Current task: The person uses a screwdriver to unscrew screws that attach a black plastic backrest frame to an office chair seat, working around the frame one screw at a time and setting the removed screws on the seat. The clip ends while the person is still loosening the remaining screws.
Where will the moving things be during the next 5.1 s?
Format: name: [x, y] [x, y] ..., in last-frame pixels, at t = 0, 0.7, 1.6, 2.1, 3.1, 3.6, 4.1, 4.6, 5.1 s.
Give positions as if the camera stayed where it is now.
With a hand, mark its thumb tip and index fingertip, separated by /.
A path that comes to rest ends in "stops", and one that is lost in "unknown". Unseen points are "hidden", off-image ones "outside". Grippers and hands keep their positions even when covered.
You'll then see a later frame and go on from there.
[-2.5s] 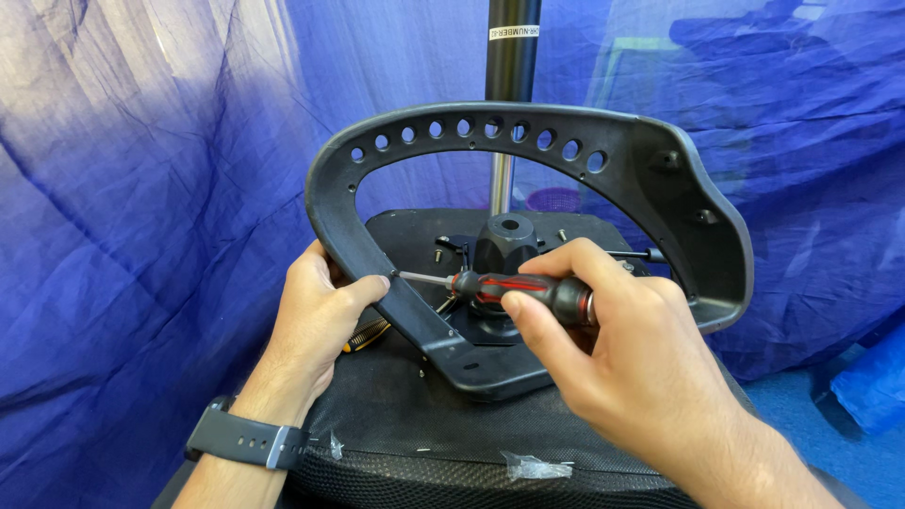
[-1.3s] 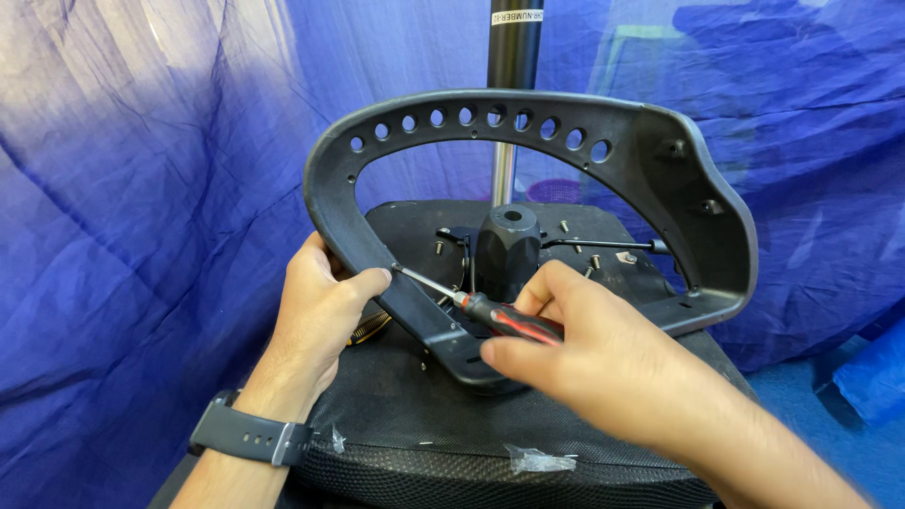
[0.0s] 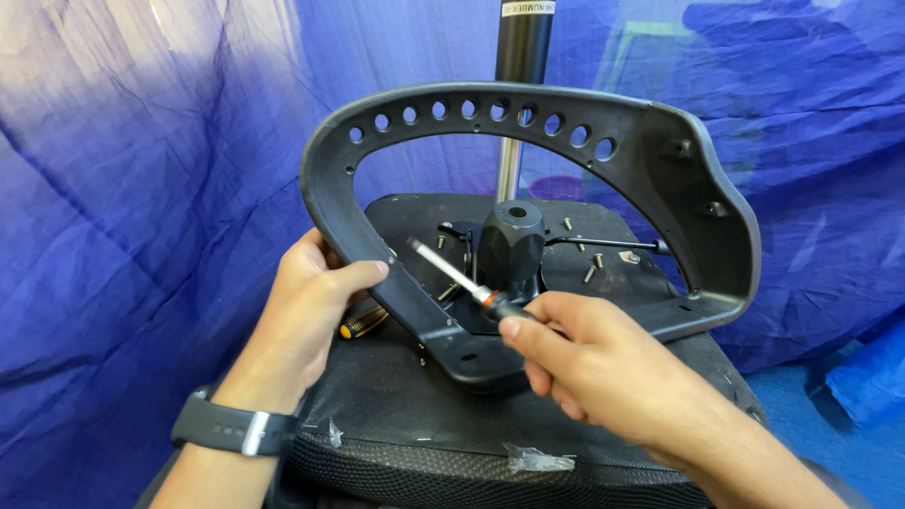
red and black screwdriver: [502, 308] [529, 311] [524, 313] [523, 316] [505, 317] [504, 313] [502, 313] [508, 318] [505, 304]
small metal screw: [421, 362] [421, 362] hidden hidden [394, 225] [386, 210] [385, 208] [392, 209] [392, 190]
left hand: [382, 267]/[375, 238] [427, 340]/[395, 345] [423, 353]/[400, 343] [426, 360]/[399, 344] [375, 220]/[378, 209] [372, 208]/[385, 202] [371, 204]/[386, 197] [379, 208]/[399, 202] [393, 209]/[426, 204]
right hand: [495, 322]/[522, 366] [519, 333]/[541, 349] [515, 339]/[537, 354] [515, 341]/[537, 356] [502, 353]/[516, 342] [504, 354]/[512, 335] [501, 356]/[509, 337] [514, 352]/[516, 357] [530, 338]/[516, 339]

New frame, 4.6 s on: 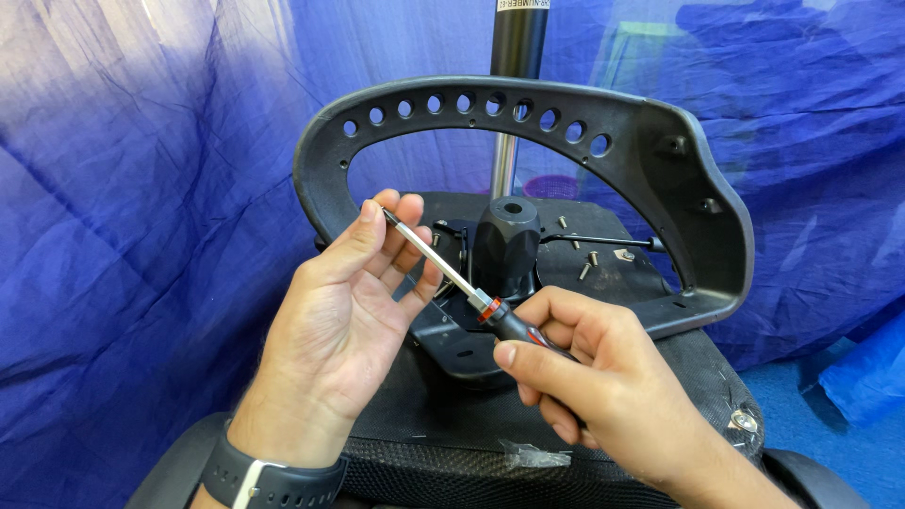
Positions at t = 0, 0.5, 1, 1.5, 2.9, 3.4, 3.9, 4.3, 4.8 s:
red and black screwdriver: [501, 320] [497, 305] [481, 274] [462, 255] [445, 251] [442, 250] [445, 251] [441, 248] [442, 244]
small metal screw: [382, 209] [382, 190] [373, 178] [352, 165] stops
left hand: [370, 208]/[390, 202] [383, 209]/[418, 204] [332, 171]/[282, 124] [347, 180]/[334, 148] stops
right hand: [506, 354]/[508, 359] [522, 340]/[509, 341] [502, 317]/[485, 285] [491, 304]/[473, 274] [459, 291]/[447, 276] [455, 288]/[446, 276] [461, 287]/[449, 277] [460, 288]/[447, 276] [463, 283]/[467, 262]

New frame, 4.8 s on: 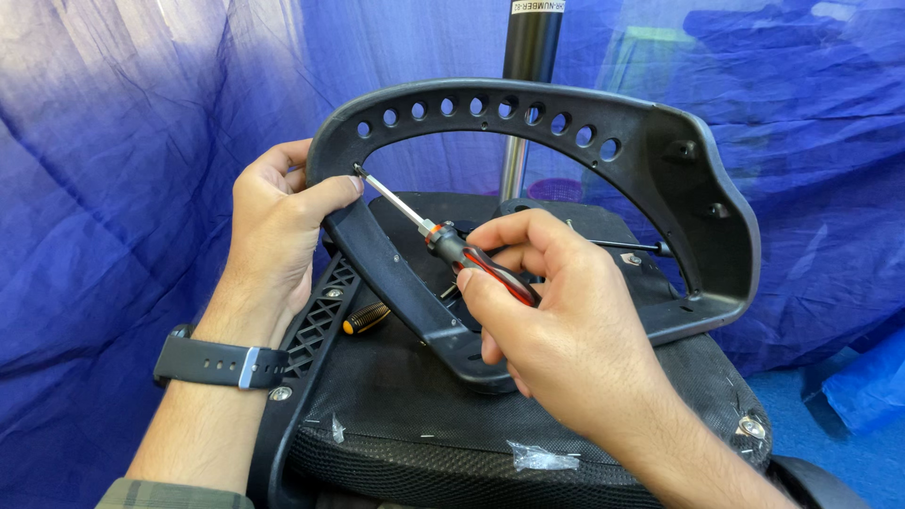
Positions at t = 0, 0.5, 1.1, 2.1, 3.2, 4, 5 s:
red and black screwdriver: [448, 245] [464, 226] [465, 209] [465, 196] [448, 222] [458, 205] [468, 187]
right hand: [469, 283]/[473, 263] [481, 244]/[506, 225] [489, 227]/[544, 148] [496, 195]/[546, 162] [454, 246]/[493, 219] [483, 226]/[532, 203] [523, 195]/[550, 128]

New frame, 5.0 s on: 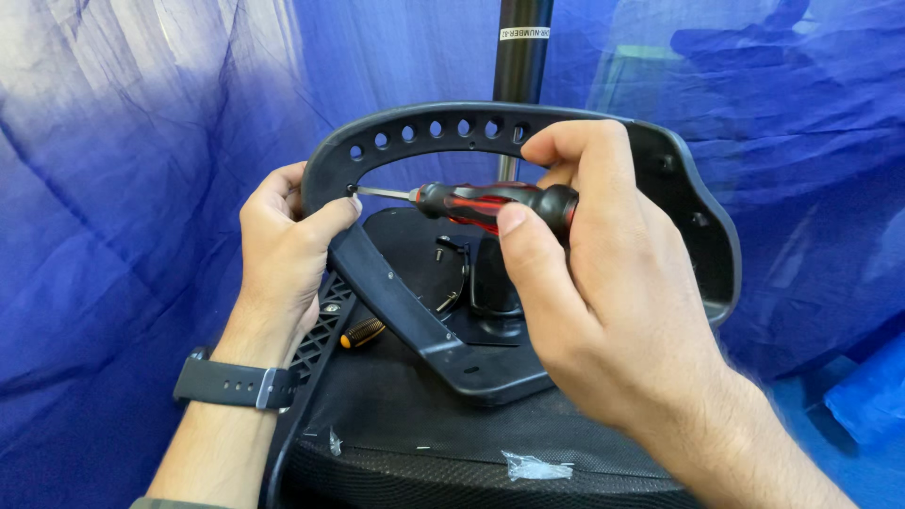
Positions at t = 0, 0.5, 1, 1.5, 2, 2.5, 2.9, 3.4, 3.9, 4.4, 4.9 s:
right hand: [513, 210]/[536, 148] [494, 201]/[518, 189] [494, 205]/[512, 193] [482, 218]/[508, 179] [484, 239]/[507, 187] [488, 214]/[516, 203] [494, 231]/[507, 182] [484, 230]/[522, 179] [495, 206]/[531, 218] [533, 214]/[578, 168] [510, 196]/[544, 215]

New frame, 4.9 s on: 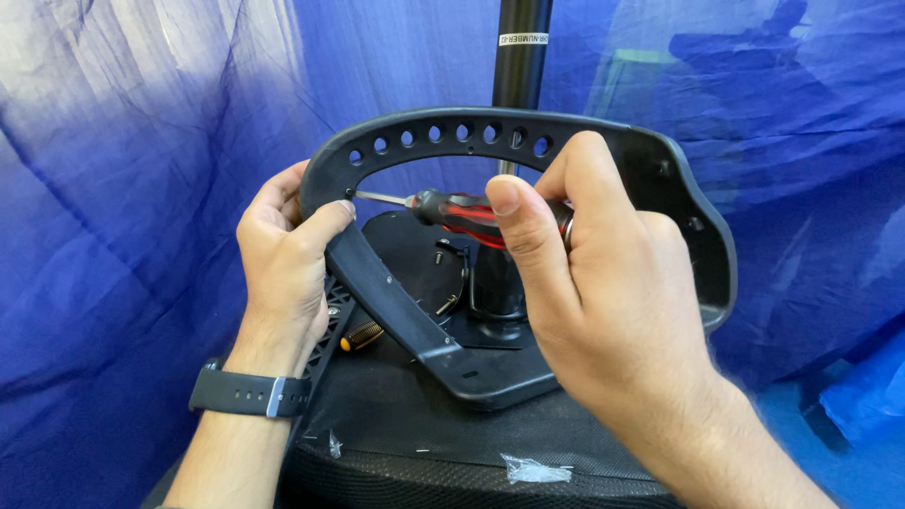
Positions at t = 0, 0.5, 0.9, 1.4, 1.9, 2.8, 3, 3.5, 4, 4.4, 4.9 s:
red and black screwdriver: [458, 213] [443, 213] [452, 208] [451, 207] [452, 206] [445, 202] [450, 202] [449, 200] [445, 198] [449, 196] [432, 200]
right hand: [512, 199]/[546, 218] [492, 223]/[495, 192] [534, 190]/[525, 162] [519, 186]/[526, 185] [510, 181]/[500, 182] [488, 203]/[519, 180] [503, 191]/[539, 199] [492, 204]/[515, 177] [500, 217]/[530, 147] [488, 186]/[517, 187] [456, 232]/[475, 172]

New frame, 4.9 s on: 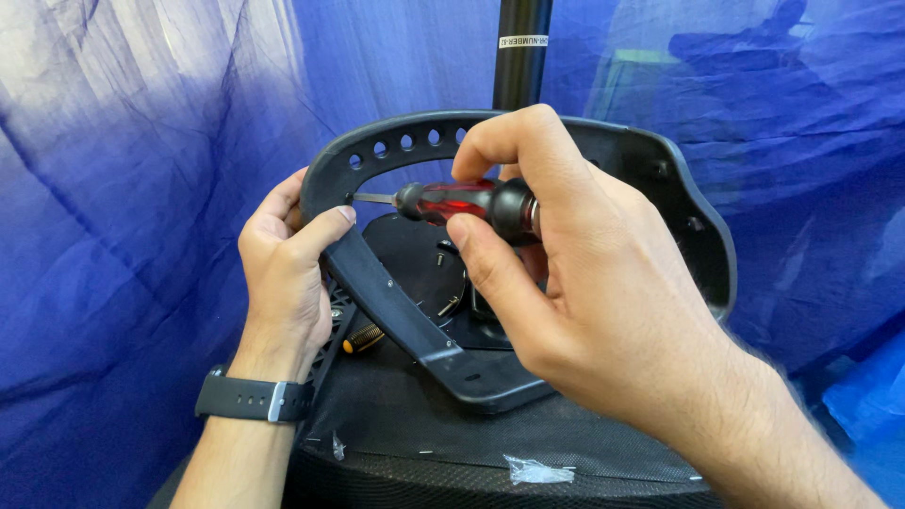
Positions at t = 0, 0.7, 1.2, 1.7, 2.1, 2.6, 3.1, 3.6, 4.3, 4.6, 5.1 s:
red and black screwdriver: [434, 202] [426, 199] [419, 198] [419, 192] [429, 191] [500, 240] [518, 275] [541, 284] [537, 287] [530, 298] [568, 284]
small metal screw: hidden hidden hidden hidden hidden hidden hidden [433, 353] [439, 308] [443, 281] [450, 234]
left hand: [347, 212]/[332, 168] [349, 214]/[330, 168] [351, 214]/[336, 171] [348, 213]/[331, 169] [352, 215]/[334, 170] [357, 248]/[349, 209] [410, 362]/[400, 364] [418, 352]/[414, 355] [410, 356]/[404, 351] [413, 323]/[411, 337] [445, 239]/[448, 228]
right hand: [458, 234]/[477, 174] [454, 229]/[473, 169] [437, 186]/[483, 187] [443, 199]/[457, 157] [452, 158]/[493, 170] [583, 221]/[545, 234] [602, 259]/[564, 278] [615, 277]/[582, 293] [615, 285]/[579, 299] [612, 304]/[573, 305] [662, 313]/[620, 296]

